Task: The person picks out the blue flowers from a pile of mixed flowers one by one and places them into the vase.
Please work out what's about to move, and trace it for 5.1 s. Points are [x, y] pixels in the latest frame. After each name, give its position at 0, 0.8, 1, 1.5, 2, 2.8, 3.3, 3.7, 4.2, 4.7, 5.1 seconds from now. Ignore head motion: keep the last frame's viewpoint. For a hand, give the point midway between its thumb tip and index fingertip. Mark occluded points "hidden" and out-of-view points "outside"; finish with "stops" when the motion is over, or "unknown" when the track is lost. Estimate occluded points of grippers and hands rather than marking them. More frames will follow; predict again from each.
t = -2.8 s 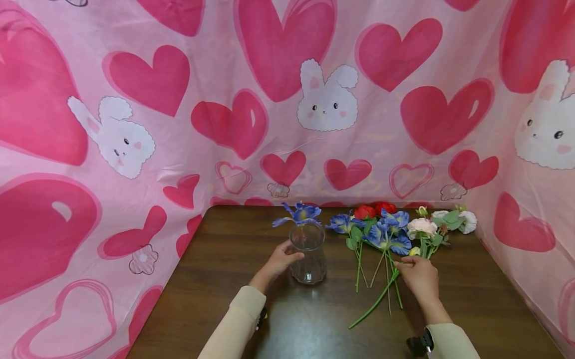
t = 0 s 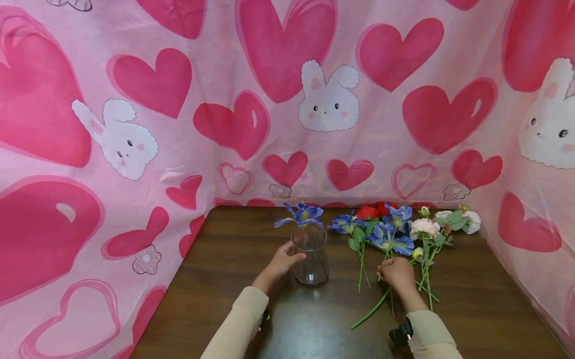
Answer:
blue iris flower: [400, 215] [405, 208] [405, 205] [404, 191] [401, 175] [389, 159] [374, 154] [341, 161] [312, 173] [298, 185] [296, 190]
left hand: [307, 249] [306, 248] [306, 248] [306, 250] [306, 251] [293, 245] [282, 236] [292, 223] [307, 212] stops
right hand: [383, 272] [389, 265] [390, 263] [388, 256] [382, 247] [371, 241] [361, 240] [339, 245] [325, 257] [319, 265] [317, 269]

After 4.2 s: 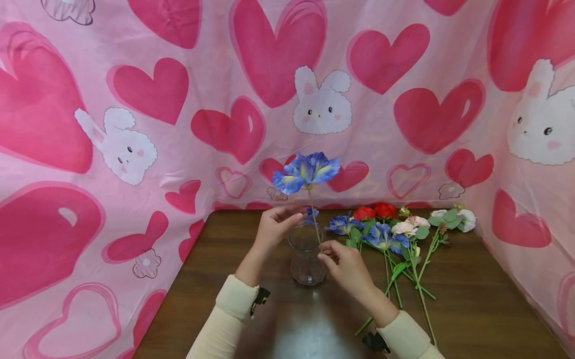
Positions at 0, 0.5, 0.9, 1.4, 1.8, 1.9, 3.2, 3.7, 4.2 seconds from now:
blue iris flower: [306, 175] [293, 186] [291, 191] [278, 185] [259, 185] [256, 186] [267, 210] [275, 215] [280, 217]
left hand: [302, 212] [300, 209] [299, 212] [284, 204] [265, 198] [263, 197] [272, 224] [278, 230] [284, 235]
right hand: [320, 256] [314, 264] [313, 268] [311, 268] [316, 261] [316, 260] [309, 250] stops

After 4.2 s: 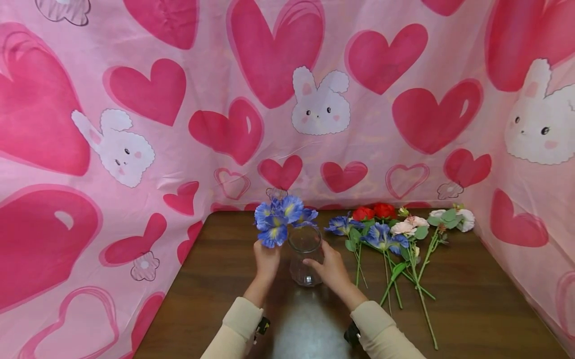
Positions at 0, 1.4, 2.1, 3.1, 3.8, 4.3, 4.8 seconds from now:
left hand: [283, 236] [288, 232] [287, 241] [301, 250] stops
right hand: [309, 252] [309, 252] [309, 252] [309, 253] [309, 252] [309, 252] [322, 254]

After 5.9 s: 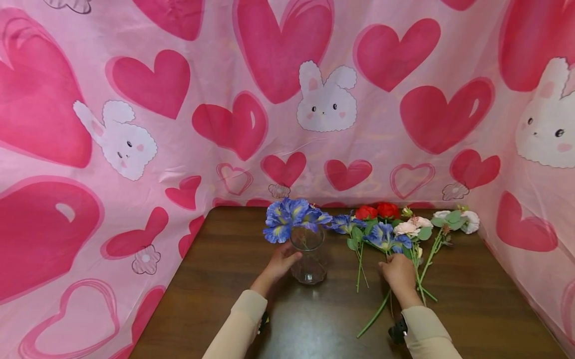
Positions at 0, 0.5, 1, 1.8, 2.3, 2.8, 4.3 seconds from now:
blue iris flower: [388, 238] [388, 238] [388, 238] [388, 239] [391, 232] [394, 225] [382, 197]
left hand: [302, 248] [303, 248] [303, 247] [303, 248] [303, 249] [302, 249] [287, 251]
right hand: [386, 269] [391, 276] [389, 284] [389, 290] [390, 283] [390, 275] [375, 250]

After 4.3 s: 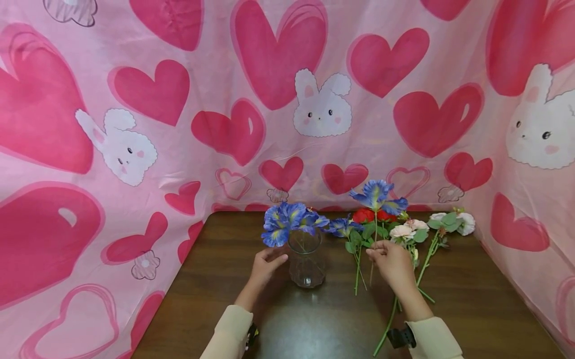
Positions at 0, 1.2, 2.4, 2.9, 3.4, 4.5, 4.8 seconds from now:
blue iris flower: [377, 199] [338, 185] [304, 205] [291, 198] [278, 187] [335, 217] [338, 221]
left hand: [285, 254] [310, 238] [319, 231] [309, 222] [299, 210] [322, 234] [324, 239]
right hand: [372, 252] [337, 244] [316, 262] [320, 258] [323, 259] [310, 253] [311, 254]

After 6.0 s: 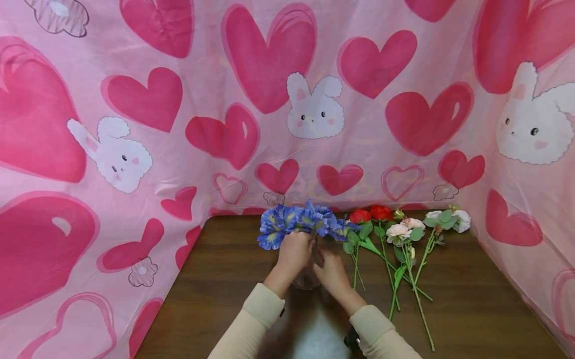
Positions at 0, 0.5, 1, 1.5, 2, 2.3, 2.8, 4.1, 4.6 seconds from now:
left hand: [314, 243] [313, 246] [312, 245] [313, 247] [314, 249] [310, 255] [296, 268] [300, 254] [300, 253]

